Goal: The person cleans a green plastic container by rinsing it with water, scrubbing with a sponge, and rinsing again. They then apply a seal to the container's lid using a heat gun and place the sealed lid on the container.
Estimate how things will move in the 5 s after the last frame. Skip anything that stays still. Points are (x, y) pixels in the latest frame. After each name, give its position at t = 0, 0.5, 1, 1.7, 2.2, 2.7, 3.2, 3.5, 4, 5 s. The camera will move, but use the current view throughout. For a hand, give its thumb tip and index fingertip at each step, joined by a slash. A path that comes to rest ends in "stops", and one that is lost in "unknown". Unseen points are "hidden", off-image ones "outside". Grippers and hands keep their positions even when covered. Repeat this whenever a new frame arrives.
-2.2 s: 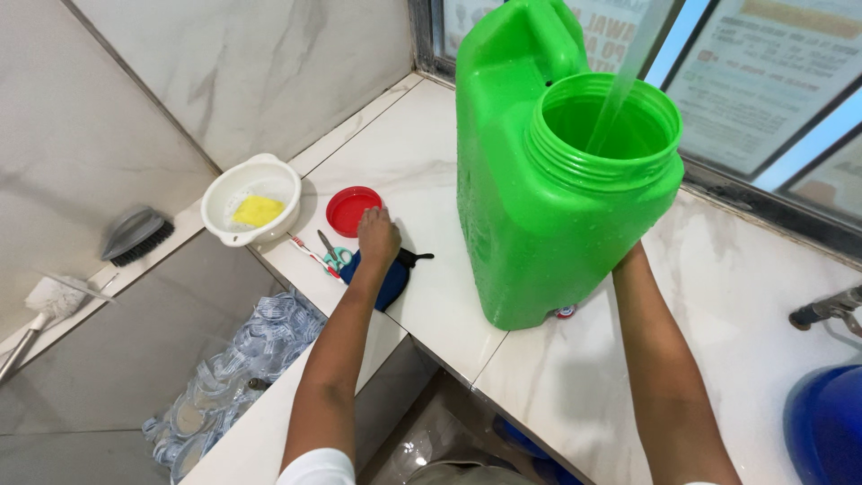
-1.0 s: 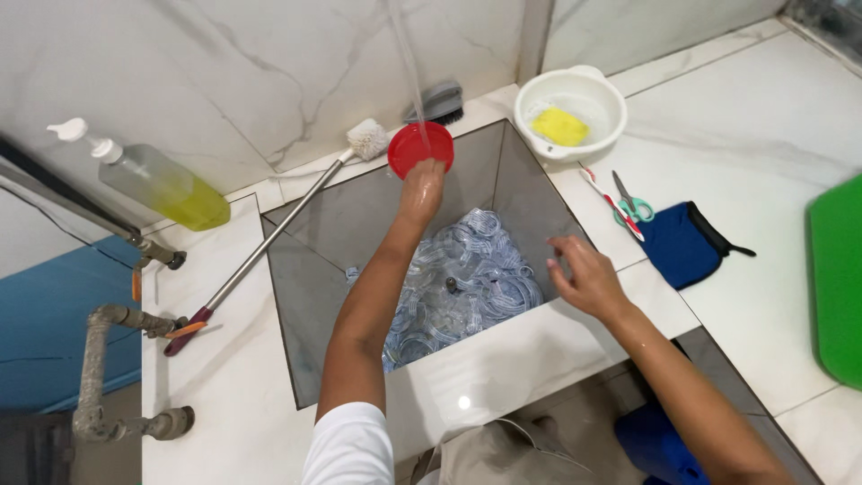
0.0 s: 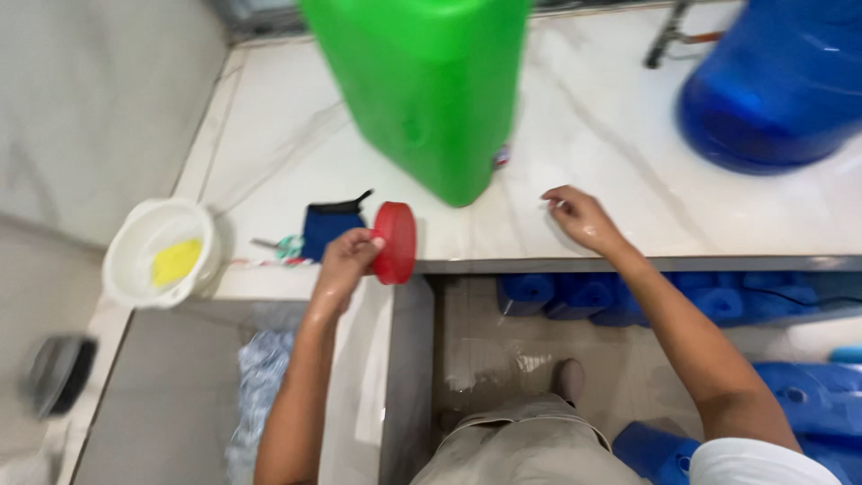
red plastic lid: (393, 242) (604, 117) (595, 96) (627, 118) (653, 176) (624, 181) (604, 167) (604, 161) (653, 157) (653, 101)
large printed seal band: hidden hidden hidden outside (745, 179) (624, 182) (609, 167) (595, 170) (610, 161) (647, 100)
left hand: (379, 240)/(380, 238) (592, 115)/(590, 115) (583, 82)/(584, 86) (605, 102)/(609, 103) (626, 157)/(638, 159) (614, 165)/(621, 169) (578, 166)/(578, 163) (560, 160)/(562, 154) (622, 166)/(620, 156) (637, 87)/(641, 78)
right hand: (551, 207)/(545, 199) outside (824, 2)/outside outside (767, 187)/(765, 147) (644, 203)/(635, 166) (647, 176)/(640, 159) (643, 186)/(632, 156) (634, 151)/(636, 116) outside

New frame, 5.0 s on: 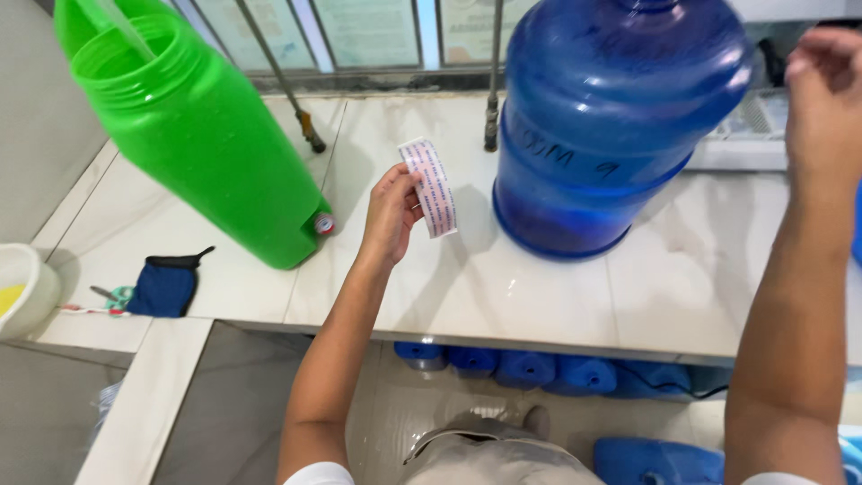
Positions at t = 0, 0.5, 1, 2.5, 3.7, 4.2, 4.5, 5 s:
red plastic lid: (426, 190) (442, 168) (429, 174) (401, 192) (407, 218) (396, 204) (379, 193) (375, 193)
large printed seal band: (430, 187) (445, 164) (432, 169) (397, 197) (394, 220) (385, 208) (375, 197) (375, 189)
red and black heat gun: hidden outside (770, 180) (562, 288) (583, 232) (560, 252) (554, 262) (558, 272)
left hand: (415, 175)/(425, 167) (418, 158)/(424, 152) (411, 157)/(414, 147) (357, 178)/(365, 175) (352, 201)/(365, 198) (352, 192)/(362, 188) (348, 190)/(356, 180) (355, 186)/(372, 173)
right hand: (794, 74)/(807, 41) outside (756, 159)/(745, 131) (548, 333)/(539, 319) (588, 281)/(564, 277) (561, 303)/(541, 291) (543, 312)/(534, 297) (541, 317)/(543, 300)

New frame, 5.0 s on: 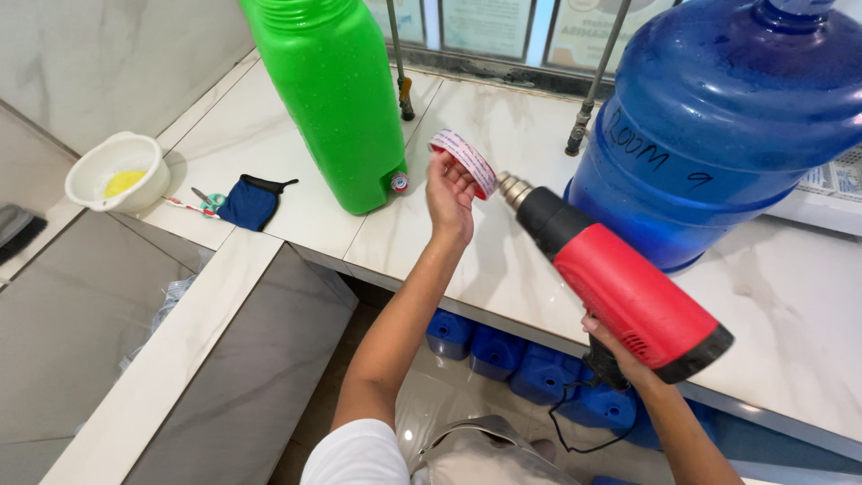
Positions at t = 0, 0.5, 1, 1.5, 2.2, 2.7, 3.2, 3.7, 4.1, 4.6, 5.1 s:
red plastic lid: (463, 164) (469, 148) (478, 162) (452, 183) (431, 197) stops
large printed seal band: (465, 160) (483, 141) (469, 167) (459, 185) (433, 203) stops
red and black heat gun: (617, 283) (627, 260) (609, 230) (610, 225) outside outside outside outside outside outside (622, 84)
small printed seal sleeve: hidden hidden hidden hidden hidden hidden hidden hidden (827, 203) (834, 267) (261, 119)
left hand: (443, 156)/(460, 149) (495, 189)/(499, 170) (486, 210)/(500, 188) (459, 219)/(470, 203) (827, 216)/(805, 211) (789, 183)/(784, 176) (795, 181)/(787, 178) (810, 184)/(812, 161) (818, 206)/(797, 175) (802, 267)/(796, 261) (284, 127)/(284, 129)
right hand: (588, 322)/(594, 307) (593, 303)/(593, 289) (577, 275)/(577, 263) (579, 267)/(576, 260) outside outside outside outside outside outside (629, 180)/(606, 176)

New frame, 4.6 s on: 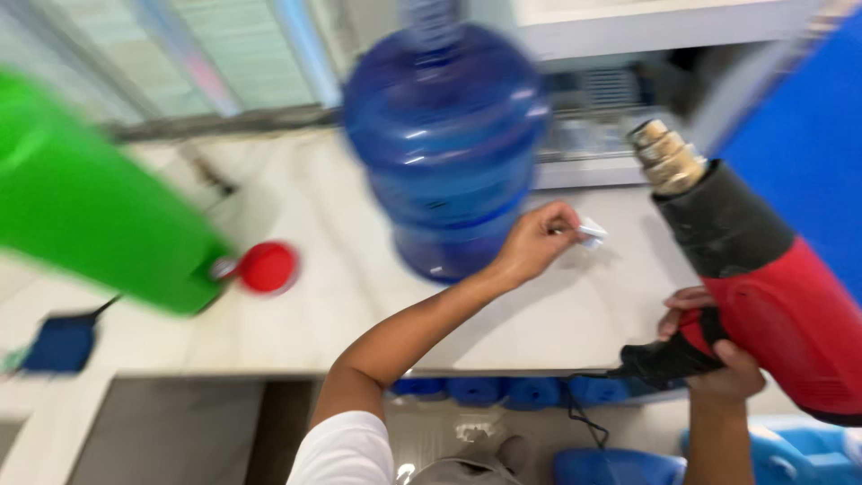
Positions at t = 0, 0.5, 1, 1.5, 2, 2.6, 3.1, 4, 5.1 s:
red and black heat gun: (781, 290) (362, 129) outside outside outside outside outside outside hidden
small printed seal sleeve: (590, 233) outside outside outside outside outside outside outside hidden
left hand: (581, 234)/(575, 231) (16, 273)/(19, 274) outside outside (12, 62)/(15, 59) (3, 66)/outside outside (60, 199)/(35, 175) (315, 198)/(317, 187)
right hand: (723, 353)/(680, 312) (402, 212)/(390, 211) (235, 22)/(239, 45) (170, 7)/(182, 33) (143, 6)/(155, 28) (122, 7)/(138, 20) (121, 3)/(137, 16) (289, 48)/(304, 48) (444, 158)/(430, 134)

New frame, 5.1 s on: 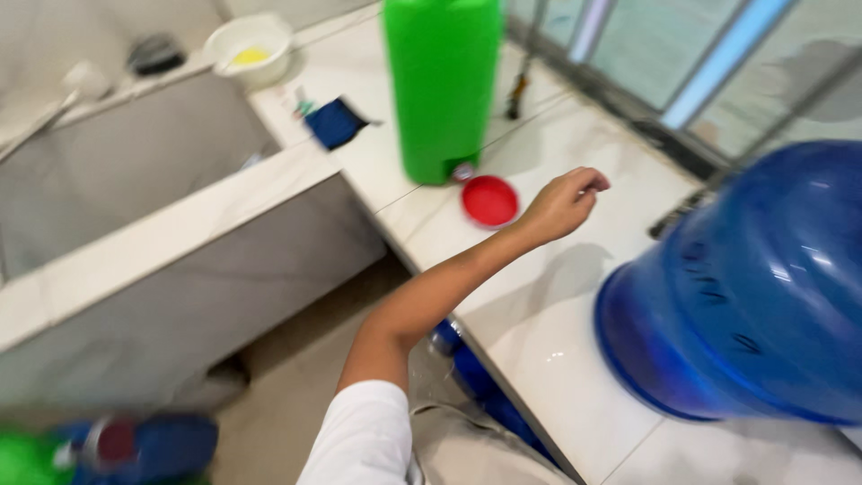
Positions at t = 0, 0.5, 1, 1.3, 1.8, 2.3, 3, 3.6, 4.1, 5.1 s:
green jug with dark red cap: (30, 461) (30, 461) outside outside outside outside (134, 151) (125, 150) (121, 151) (132, 142)
teal-handled scissors: (302, 105) (302, 105) hidden hidden hidden (323, 124) (245, 132) (226, 140) (223, 135) (240, 124)
worn clear plastic seal ring: hidden outside outside outside outside outside (174, 128) (185, 136) (186, 136) (193, 133)
left hand: (589, 193)/(601, 187) (290, 245)/(293, 230) outside outside outside outside (194, 199)/(188, 197) (212, 197)/(213, 197) (215, 196)/(216, 196) (218, 195)/(220, 195)
right hand: (784, 297)/(797, 263) (347, 233)/(330, 217) (99, 312)/(91, 298) (94, 304)/(75, 292) (166, 201)/(154, 187) (337, 135)/(341, 134) (266, 145)/(267, 159) (266, 136)/(244, 166) (254, 128)/(244, 156) (268, 139)/(269, 126)

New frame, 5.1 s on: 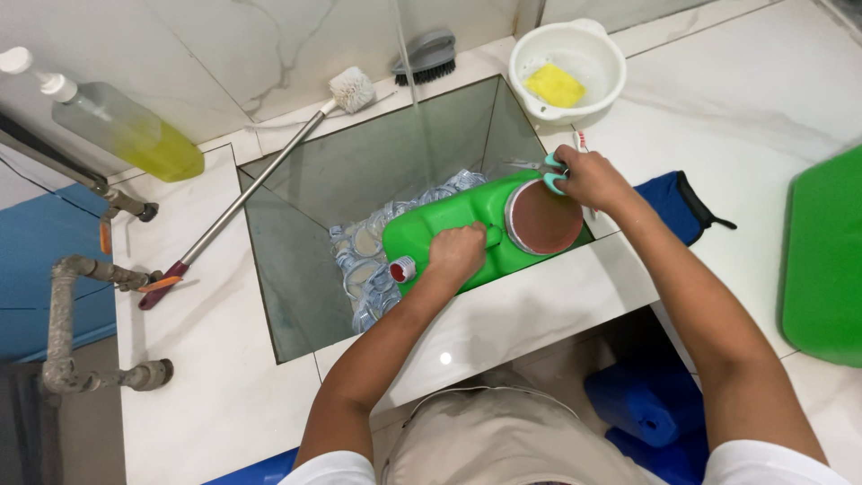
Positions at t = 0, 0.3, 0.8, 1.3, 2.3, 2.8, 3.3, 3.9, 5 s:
green jug with dark red cap: (478, 229) (477, 234) (472, 232) (471, 233) (473, 238) (475, 237) (475, 236) (445, 232) (394, 206)
teal-handled scissors: (545, 170) (540, 175) (539, 182) (580, 190) (548, 177) (539, 178) (550, 167) (513, 148) (431, 61)
worn clear plastic seal ring: (543, 216) (543, 218) (540, 222) (536, 222) (539, 221) (541, 222) (540, 222) (506, 207) (465, 109)
left hand: (472, 241)/(472, 239) (473, 244)/(473, 241) (471, 245)/(468, 242) (467, 249)/(464, 245) (471, 248)/(469, 247) (471, 250)/(470, 247) (469, 249)/(467, 248) (437, 239)/(431, 233) (390, 198)/(389, 196)
right hand: (557, 183)/(559, 164) (555, 187)/(563, 171) (556, 192)/(553, 174) (572, 191)/(572, 223) (550, 187)/(550, 171) (548, 190)/(549, 175) (547, 177)/(547, 175) (516, 163)/(514, 160) (439, 68)/(450, 64)

